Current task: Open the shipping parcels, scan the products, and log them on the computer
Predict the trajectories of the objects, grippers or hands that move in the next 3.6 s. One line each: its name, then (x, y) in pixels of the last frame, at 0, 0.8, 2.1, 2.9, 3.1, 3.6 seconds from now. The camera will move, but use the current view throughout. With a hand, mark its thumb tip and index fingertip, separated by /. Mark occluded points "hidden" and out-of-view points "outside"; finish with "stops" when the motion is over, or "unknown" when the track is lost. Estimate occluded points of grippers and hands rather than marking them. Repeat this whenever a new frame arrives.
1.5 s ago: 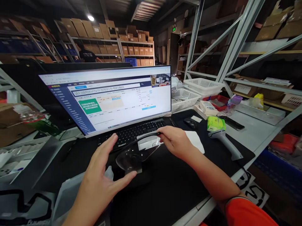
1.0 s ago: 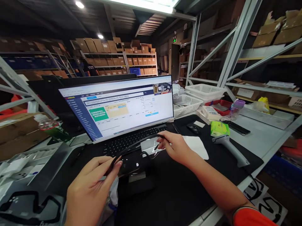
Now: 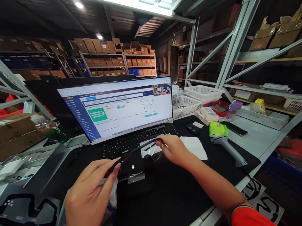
black sunglasses: (138, 161) (139, 151) (156, 173) (129, 219) outside outside
grey drawstring pouch: (112, 195) (112, 195) (101, 218) outside outside outside
left hand: (118, 167)/(119, 162) (125, 155)/(123, 155) (105, 219)/(105, 225) outside outside outside
right hand: (158, 142)/(156, 145) (152, 150)/(151, 146) (172, 166)/(169, 167) (134, 213)/(135, 222) outside outside

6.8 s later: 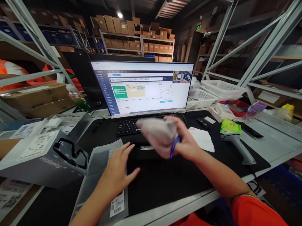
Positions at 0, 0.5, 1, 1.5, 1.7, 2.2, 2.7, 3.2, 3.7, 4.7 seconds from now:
grey drawstring pouch: (158, 135) (149, 171) (156, 167) (153, 167) (153, 167) (153, 167) hidden hidden hidden hidden
black zippered glasses case: (145, 151) (139, 167) (160, 176) (157, 174) (157, 176) (153, 176) (152, 171) (155, 173) (158, 182) (162, 175)
left hand: (135, 165)/(133, 148) (143, 194)/(154, 184) (145, 189)/(156, 182) (143, 180)/(145, 176) (143, 181)/(146, 177) (139, 183)/(135, 172) (133, 180)/(138, 172) (134, 167)/(135, 172) (157, 170)/(161, 172) unknown
right hand: (162, 147)/(162, 119) (156, 176)/(143, 167) (144, 173)/(148, 167) (176, 164)/(172, 162) (172, 178)/(168, 168) (169, 191)/(161, 157) (168, 180)/(154, 155) (169, 181)/(155, 156) (149, 192)/(146, 176) (160, 206)/(152, 203)

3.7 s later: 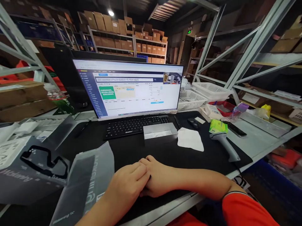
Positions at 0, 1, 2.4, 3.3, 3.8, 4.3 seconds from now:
black zippered glasses case: (145, 187) (148, 180) (193, 126) (153, 151) (156, 150) (169, 141)
open silver box tray: (160, 132) (160, 132) (159, 140) (155, 153) (157, 153) (168, 144)
silver box cover with glasses print: (31, 169) (31, 169) (31, 169) (31, 169) (31, 169) (46, 146)
right hand: (138, 197)/(134, 181) (145, 213)/(138, 211) (208, 119)/(208, 114) (166, 144)/(172, 144) (171, 157)/(161, 133) (182, 157)/(183, 127)

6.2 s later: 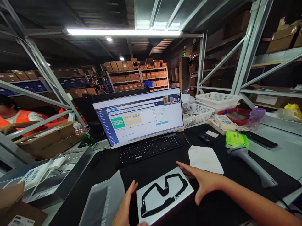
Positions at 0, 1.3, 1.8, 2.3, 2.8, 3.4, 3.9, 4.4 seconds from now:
right hand: (195, 201)/(178, 160) (202, 141)/(199, 136) (202, 140)/(200, 134) (202, 140)/(199, 135) (202, 141)/(200, 136) (195, 133)/(194, 130) (146, 156)/(145, 150) (143, 155)/(144, 152)

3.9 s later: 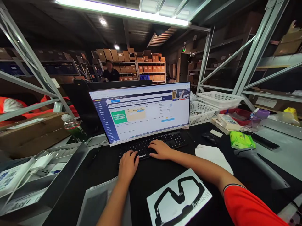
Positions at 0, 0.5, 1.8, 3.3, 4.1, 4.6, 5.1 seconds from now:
left hand: (136, 155)/(137, 152) (138, 155)/(137, 151) (138, 155)/(131, 150) (139, 155)/(135, 153) stops
right hand: (149, 155)/(148, 147) (146, 154)/(147, 150) (150, 149)/(148, 144) (146, 154)/(144, 146) (143, 150)/(140, 144) (143, 150)/(142, 147) (149, 149)/(146, 144)

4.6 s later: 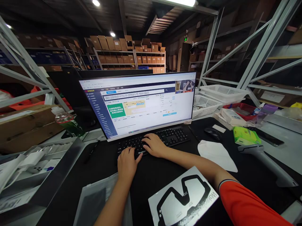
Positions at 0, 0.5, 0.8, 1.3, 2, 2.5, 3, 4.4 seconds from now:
silver box cover with glasses print: (183, 200) (183, 200) (183, 200) (183, 200) (183, 200) (183, 200) (183, 200) (195, 195)
left hand: (139, 153)/(134, 149) (139, 153)/(134, 149) (139, 152)/(135, 149) (138, 153)/(130, 147) (138, 153)/(135, 150) (138, 153)/(133, 148) (138, 153)/(134, 149) outside/(178, 173)
right hand: (143, 146)/(142, 143) (150, 146)/(146, 140) (160, 140)/(152, 141) (155, 143)/(146, 143) (142, 151)/(141, 145) (141, 153)/(139, 143) (148, 144)/(143, 137) (209, 135)/(207, 128)

